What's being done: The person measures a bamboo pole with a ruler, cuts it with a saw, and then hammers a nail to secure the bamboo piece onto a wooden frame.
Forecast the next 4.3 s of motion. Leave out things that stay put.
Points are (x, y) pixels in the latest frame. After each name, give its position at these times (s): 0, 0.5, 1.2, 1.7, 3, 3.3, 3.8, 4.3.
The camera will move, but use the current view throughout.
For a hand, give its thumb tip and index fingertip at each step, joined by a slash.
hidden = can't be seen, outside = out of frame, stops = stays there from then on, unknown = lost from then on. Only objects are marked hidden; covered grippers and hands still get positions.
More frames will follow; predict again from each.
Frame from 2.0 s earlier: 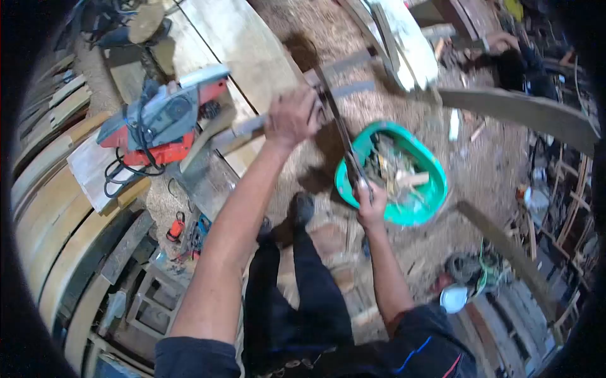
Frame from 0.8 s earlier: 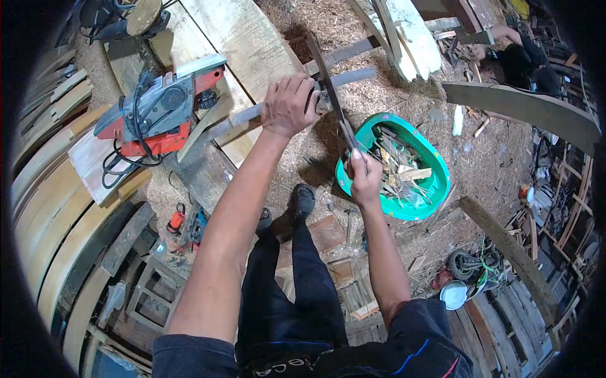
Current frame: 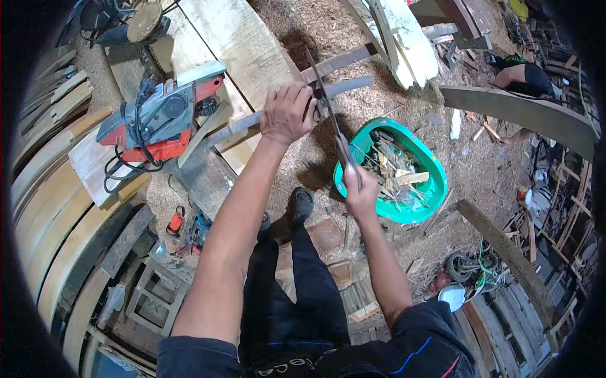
hand saw: (334, 121) (332, 109) (332, 110) (339, 138) (336, 114) (379, 100) (339, 152) (338, 137)
right hand: (351, 173)/(348, 185) (352, 153)/(348, 170) (347, 162)/(345, 176) (353, 187)/(349, 197) (352, 155)/(351, 170) (384, 156)/(376, 170) (346, 201)/(345, 215) (347, 184)/(347, 201)

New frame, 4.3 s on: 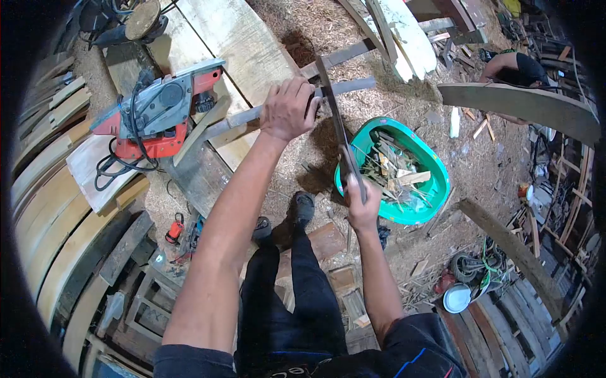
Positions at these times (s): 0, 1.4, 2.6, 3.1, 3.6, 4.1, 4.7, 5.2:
hand saw: (340, 130) (337, 118) (341, 123) (334, 108) (341, 128) (337, 122) (343, 139) (339, 105)
right hand: (351, 179)/(352, 197) (349, 166)/(348, 182) (360, 175)/(359, 192) (350, 156)/(352, 174) (355, 165)/(355, 182) (347, 173)/(347, 184) (354, 186)/(349, 195) (370, 144)/(370, 165)

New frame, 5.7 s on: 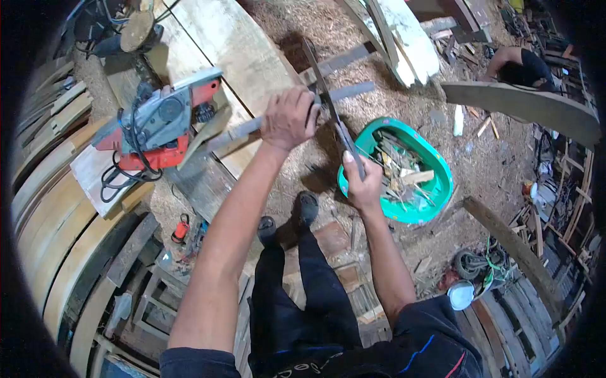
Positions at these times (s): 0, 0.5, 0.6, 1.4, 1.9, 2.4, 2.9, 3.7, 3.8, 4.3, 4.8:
hand saw: (332, 112) (337, 104) (336, 116) (470, 199) (431, 310) (389, 357) outside outside outside outside outside
thin gray bamboo strip: (289, 112) (290, 112) (289, 113) (297, 185) (336, 305) (360, 344) outside outside outside outside (316, 364)
left hand: (316, 104)/(311, 96) (316, 107)/(311, 97) (315, 104)/(310, 95) (349, 172)/(340, 167) (381, 310)/(374, 300) (369, 350)/(368, 343) outside outside outside outside (306, 365)/(306, 362)
right hand: (346, 154)/(346, 170) (359, 152)/(358, 172) (348, 165)/(347, 178) (414, 225)/(413, 231) (417, 307)/(419, 299) (387, 348)/(386, 345) outside outside outside outside outside

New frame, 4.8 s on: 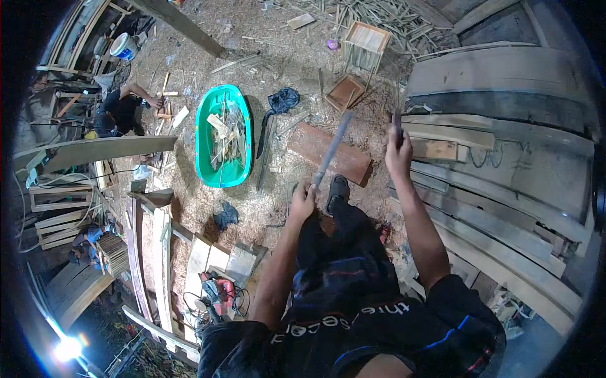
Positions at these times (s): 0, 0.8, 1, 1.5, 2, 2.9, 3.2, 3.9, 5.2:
hand saw: (398, 113) (364, 124) (356, 128) stops
thin gray bamboo strip: (324, 165) (316, 128) (314, 126) (316, 129) (332, 131) (322, 126) (307, 121) (305, 124) (310, 127)
left hand: (314, 185)/(314, 184) (315, 140)/(317, 140) (314, 134)/(316, 132) (317, 138)/(319, 137) (324, 166)/(324, 148) (321, 136)/(325, 135) (311, 129)/(314, 130) (313, 129)/(314, 130) (312, 134)/(312, 134)
right hand: (393, 128)/(388, 135) (358, 133)/(363, 134) (331, 132)/(334, 131) (314, 128)/(316, 128) (333, 130)/(333, 125) (321, 125)/(322, 123) (334, 118)/(341, 114) (331, 106)/(333, 103) (339, 107)/(338, 101)

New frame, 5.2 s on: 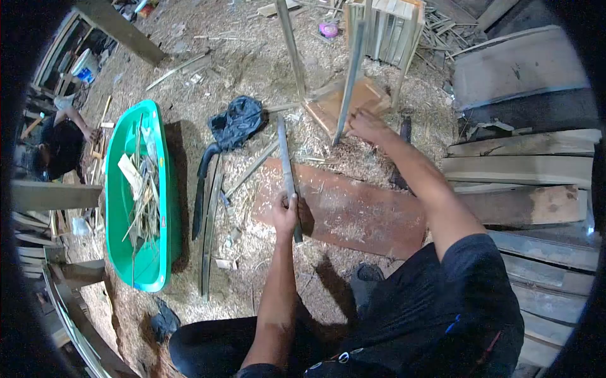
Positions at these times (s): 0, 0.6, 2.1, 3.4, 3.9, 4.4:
thin gray bamboo strip: (288, 178) (277, 182) (285, 192) (274, 172) (259, 204) (240, 204)
wooden frame with four thin posts: (348, 97) (339, 129) (333, 167) (337, 172) (342, 195) (343, 197)
left hand: (294, 195)/(294, 194) (273, 208)/(271, 205) (280, 176)/(287, 168) (300, 202)/(290, 180) (289, 218)/(287, 203) (279, 213)/(277, 194)
right hand: (351, 130)/(347, 118) (326, 153)/(328, 142) (313, 193)/(301, 172) (330, 203)/(335, 177) (322, 227)/(330, 199) (310, 211)/(323, 187)

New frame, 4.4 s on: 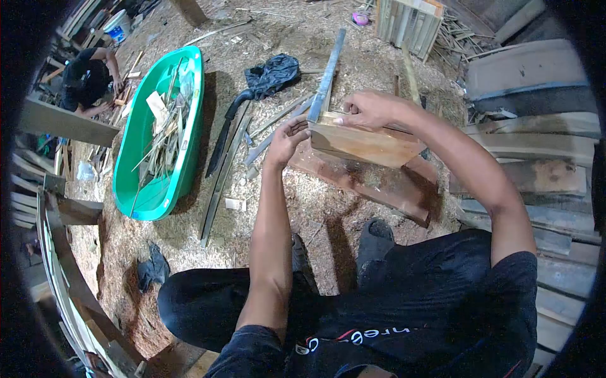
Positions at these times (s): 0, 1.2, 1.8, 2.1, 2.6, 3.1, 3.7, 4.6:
black plastic bag: (273, 76) (264, 73) (268, 79) (265, 91) (267, 97) (267, 101) (261, 101) (261, 101)
hammer with wooden handle: (276, 117) (261, 125) (269, 120) hidden hidden hidden (260, 149) (255, 134)
left hand: (310, 131)/(309, 117) (242, 110)/(244, 105) (256, 120)/(252, 113) (256, 109)/(259, 101) (262, 119)/(259, 102) (258, 122)/(256, 118) (252, 138)/(251, 134) (246, 146)/(242, 141)
right hand: (341, 123)/(353, 111) (262, 78)/(263, 72) (270, 96)/(271, 95) (264, 118)/(268, 117) (274, 117)/(275, 90) (274, 99)/(275, 97) (271, 102)/(275, 101) (248, 95)/(247, 95)

